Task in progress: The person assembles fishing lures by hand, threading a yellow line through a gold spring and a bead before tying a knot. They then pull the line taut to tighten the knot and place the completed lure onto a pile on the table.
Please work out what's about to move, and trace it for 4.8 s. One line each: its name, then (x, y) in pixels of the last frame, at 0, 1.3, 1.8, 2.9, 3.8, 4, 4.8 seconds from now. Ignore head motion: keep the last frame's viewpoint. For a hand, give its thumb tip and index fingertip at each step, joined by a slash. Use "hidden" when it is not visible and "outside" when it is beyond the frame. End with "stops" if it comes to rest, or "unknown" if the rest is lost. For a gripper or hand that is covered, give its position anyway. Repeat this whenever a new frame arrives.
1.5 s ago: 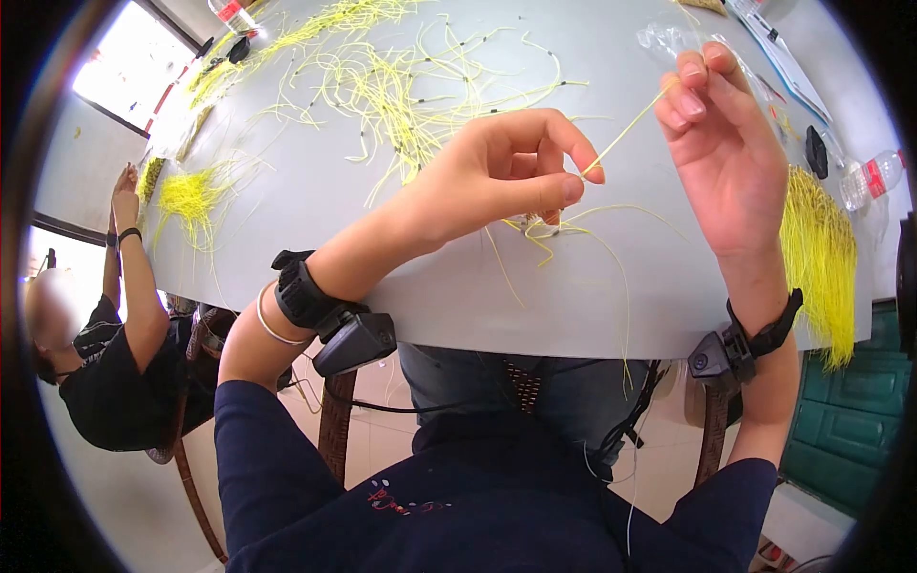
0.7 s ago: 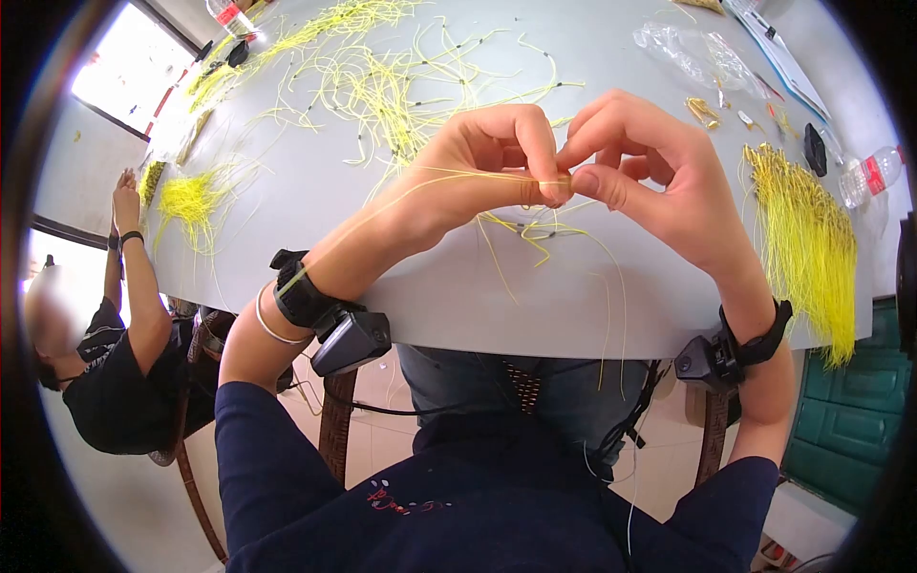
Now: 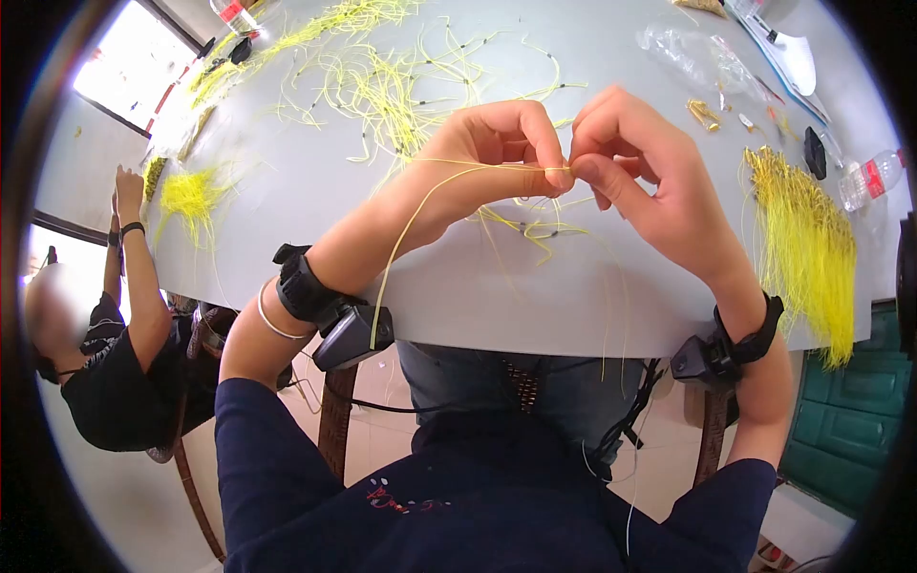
yellow line with gold spring: (565, 169) (575, 163) (569, 223) (564, 147) (575, 152) (581, 168) (574, 166)
left hand: (560, 182)/(544, 181) (568, 169)/(532, 169) (582, 272)/(617, 194) (564, 162)/(584, 139) (565, 159)/(538, 154) (566, 174)/(537, 161) (574, 178)/(556, 169)
right hand: (578, 168)/(586, 155) (736, 65)/(724, 78) (734, 64)/(720, 67) (718, 56)/(693, 52) (607, 149)/(604, 139) (601, 153)/(601, 149) (645, 94)/(641, 88)

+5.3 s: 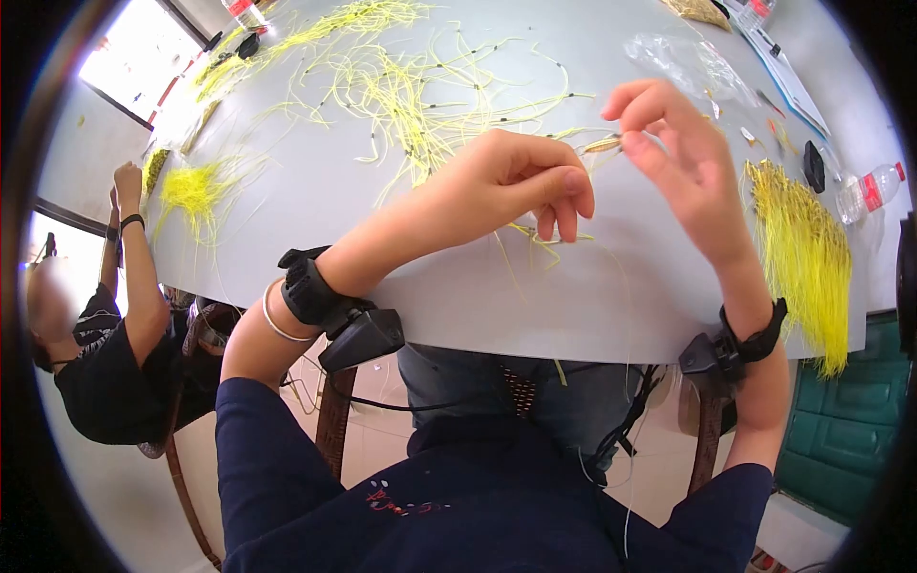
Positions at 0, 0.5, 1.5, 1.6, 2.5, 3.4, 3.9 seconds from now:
yellow line with gold spring: (602, 145) (783, 284) hidden hidden hidden hidden hidden
yellow line with dark bead: hidden hidden hidden hidden (560, 235) (566, 148) (565, 205)
left hand: (588, 179)/(579, 208) (583, 296)/(562, 303) (578, 285)/(573, 298) (575, 220)/(571, 235) (537, 233)/(531, 217) (564, 161)/(543, 160) (567, 187)/(545, 188)
right hand: (629, 136)/(635, 141) (809, 280)/(814, 280) (738, 135)/(732, 129) (687, 150)/(683, 145) (587, 232)/(591, 222) (611, 98)/(594, 104) (707, 113)/(716, 112)

